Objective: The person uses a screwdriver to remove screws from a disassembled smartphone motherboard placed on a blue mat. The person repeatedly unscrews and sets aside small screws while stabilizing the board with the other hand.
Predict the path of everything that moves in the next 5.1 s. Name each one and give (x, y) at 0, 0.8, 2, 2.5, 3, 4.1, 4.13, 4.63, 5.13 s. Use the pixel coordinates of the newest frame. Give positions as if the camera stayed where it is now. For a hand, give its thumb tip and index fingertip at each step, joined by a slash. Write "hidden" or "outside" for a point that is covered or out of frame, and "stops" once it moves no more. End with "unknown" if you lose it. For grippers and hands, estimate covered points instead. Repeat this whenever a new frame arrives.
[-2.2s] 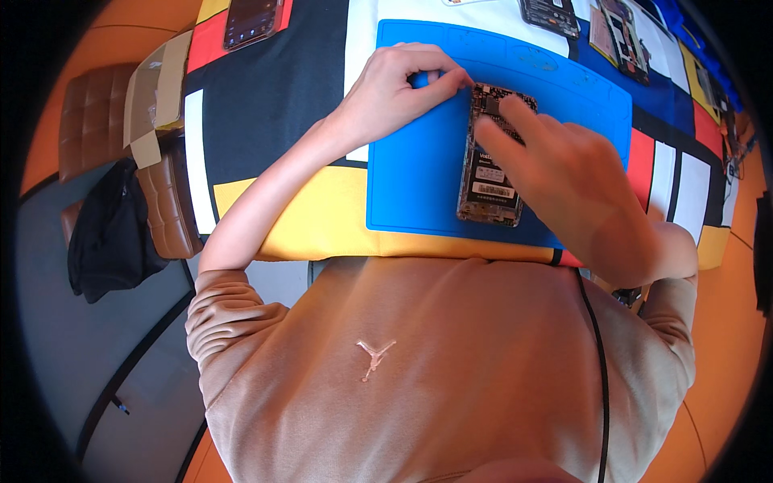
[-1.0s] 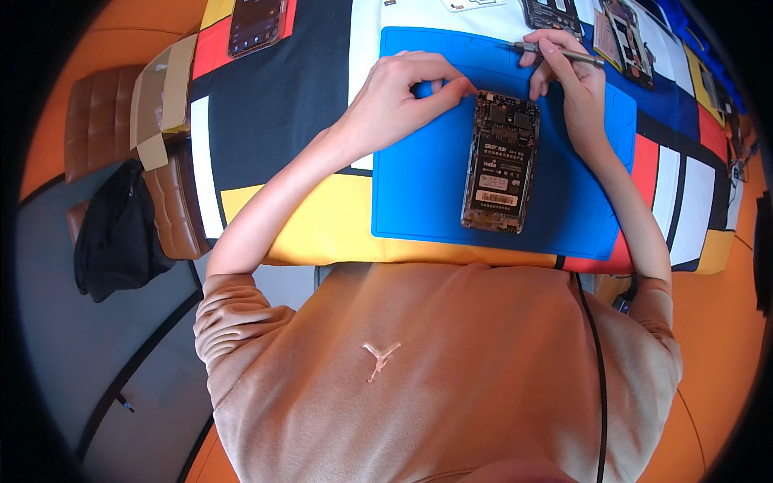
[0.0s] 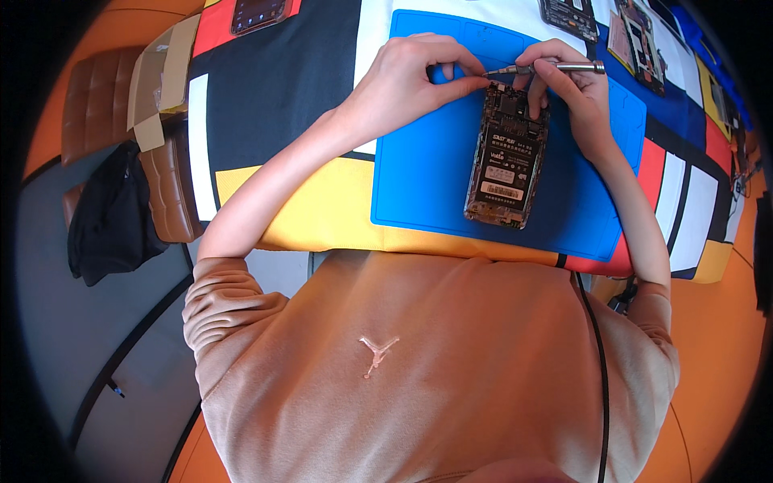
silver precision screwdriver: (545, 69) (561, 86) (545, 170) (533, 170) (521, 176) (510, 169) (510, 171) (517, 171) (513, 183)
left hand: (476, 88)/(477, 75) (476, 82)/(476, 73) (477, 77)/(485, 68) (473, 76)/(482, 67) (474, 74)/(485, 68) (470, 74)/(480, 70) (469, 74)/(479, 71) (473, 72)/(483, 68) (479, 66)/(483, 59)
right hand: (542, 65)/(520, 64) (561, 83)/(537, 80) (513, 161)/(514, 164) (497, 164)/(500, 159) (497, 182)/(505, 168) (525, 186)/(522, 162) (524, 187)/(522, 164) (525, 181)/(526, 164) (492, 189)/(486, 169)

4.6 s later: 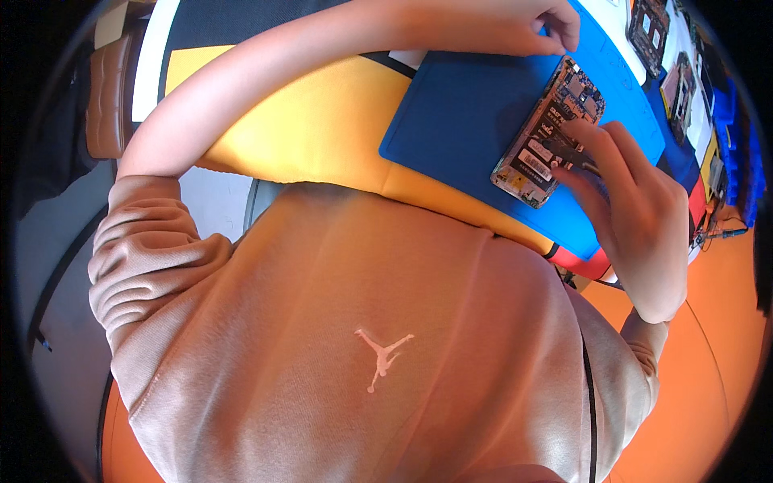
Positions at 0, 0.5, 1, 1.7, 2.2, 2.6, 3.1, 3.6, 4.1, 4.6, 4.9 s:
silver precision screwdriver: (570, 156) (566, 166) (623, 75) (619, 69) (608, 72) (609, 71) (609, 73) (609, 74) (589, 198) (566, 190) (564, 189)
left hand: (555, 40)/(561, 41) (562, 38)/(565, 34) (549, 9)/(559, 6) (544, 26)/(555, 11) (540, 40)/(539, 31) (539, 39)/(539, 33) (534, 41)/(536, 32) (540, 52)/(547, 33) (559, 15)/(551, 18) (570, 21)/(549, 22) (571, 22)/(549, 21)
right hand: (572, 168)/(586, 154) (540, 163)/(543, 140) (634, 78)/(622, 70) (637, 86)/(621, 63) (628, 85)/(605, 66) (628, 85)/(604, 65) (630, 88)/(604, 66) (623, 85)/(603, 67) (560, 203)/(644, 214) (549, 197)/(607, 183) (548, 201)/(598, 183)

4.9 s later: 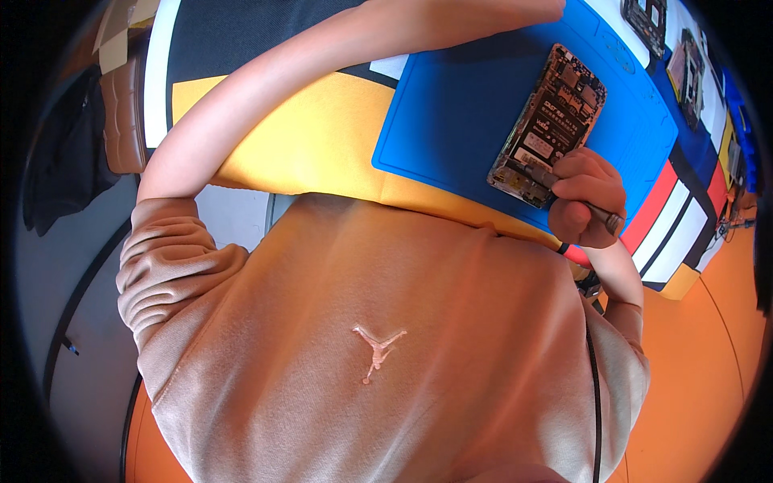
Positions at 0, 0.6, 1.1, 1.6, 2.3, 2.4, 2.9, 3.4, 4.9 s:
silver precision screwdriver: (562, 188) (570, 182) (537, 178) (558, 174) (537, 178) (551, 180) (532, 177) (533, 176) (613, 57)
left hand: (554, 8)/(533, 10) (556, 10)/(537, 9) (554, 7)/(536, 12) (551, 7)/(536, 13) (552, 10)/(536, 12) (549, 8)/(533, 12) (552, 12)/(535, 11) (540, 15)/(537, 15) (523, 25)/(529, 11)
right hand: (548, 201)/(595, 180) (548, 180)/(565, 165) (568, 198)/(561, 183) (572, 186)/(573, 165) (543, 196)/(556, 178) (545, 191)/(559, 173) (537, 196)/(559, 190) (532, 194)/(549, 188) (630, 75)/(597, 42)

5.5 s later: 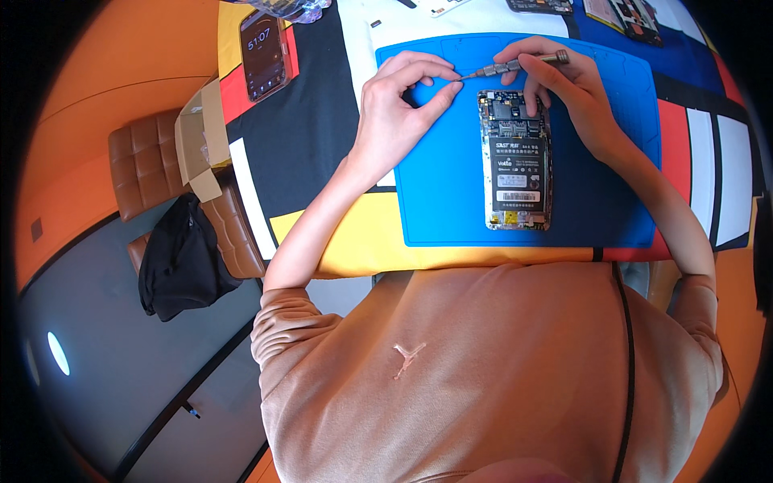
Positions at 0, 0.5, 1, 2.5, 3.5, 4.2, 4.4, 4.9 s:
silver precision screwdriver: (515, 65) (516, 67) (517, 62) (608, 82) (603, 88) (595, 89) (589, 75) (590, 74)
opened smartphone with exposed motherboard and battery: (517, 159) (517, 159) (517, 159) (512, 111) stops
left hand: (453, 90)/(453, 80) (456, 90)/(452, 83) (449, 93)/(449, 72) (495, 142)/(454, 81) (500, 141)/(456, 79) (501, 141)/(456, 77) unknown
right hand: (535, 66)/(501, 64) (536, 65)/(504, 66) (536, 62)/(505, 63) (619, 71)/(599, 79) (615, 80)/(593, 85) (587, 87)/(576, 87) (576, 73)/(571, 70) (583, 69)/(588, 47)

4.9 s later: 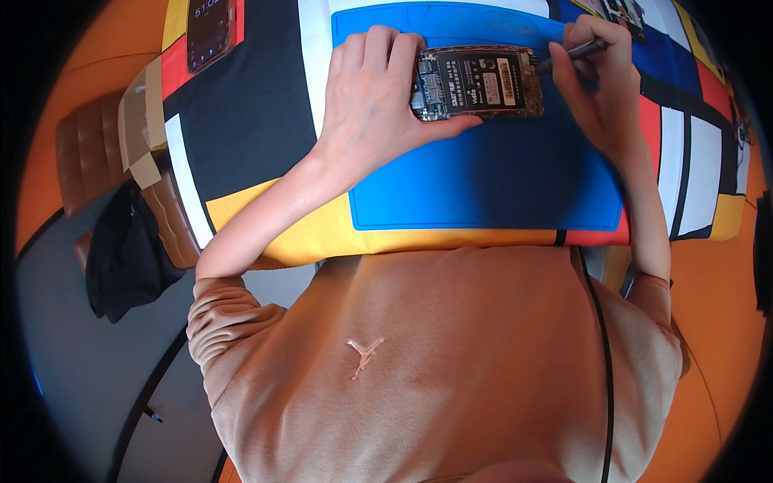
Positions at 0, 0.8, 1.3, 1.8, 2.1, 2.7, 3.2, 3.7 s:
silver precision screwdriver: (568, 57) (575, 62) (571, 58) (568, 54) (573, 49) (575, 60) (562, 35) (496, 2)
right hand: (560, 51)/(572, 31) (562, 55)/(577, 40) (555, 54)/(572, 36) (559, 55)/(579, 40) (556, 43)/(581, 41) (547, 50)/(564, 14) (559, 23)/(524, 18) (481, 3)/outside

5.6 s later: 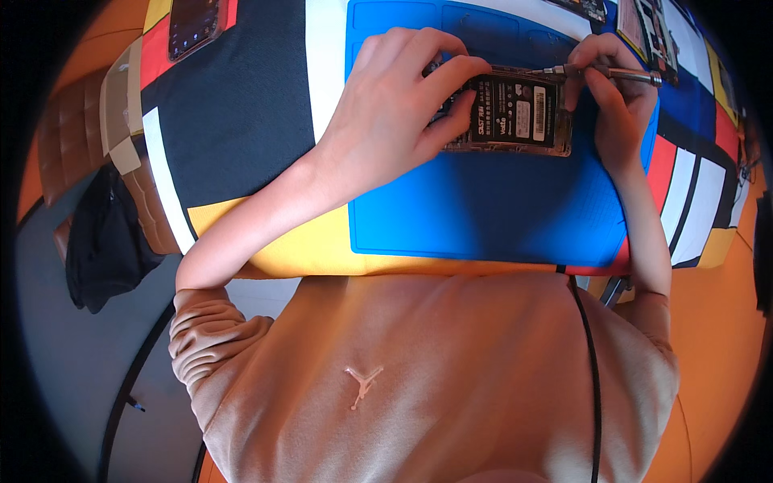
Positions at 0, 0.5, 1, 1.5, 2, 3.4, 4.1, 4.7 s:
silver precision screwdriver: (594, 72) (591, 69) (590, 71) (578, 62) (587, 67) (569, 40) (552, 51) (537, 54)
left hand: (462, 98)/(480, 72) (460, 96)/(478, 72) (469, 109)/(484, 72) (485, 137)/(511, 67) (487, 138)/(504, 68) (491, 119)/(513, 65) (488, 112)/(511, 63) (488, 111)/(510, 64)
right hand: (589, 77)/(578, 68) (583, 67)/(571, 61) (573, 67)/(560, 62) (559, 58)/(549, 60) (576, 63)/(552, 67) (547, 51)/(557, 47) (569, 53)/(563, 43) (562, 51)/(562, 25)

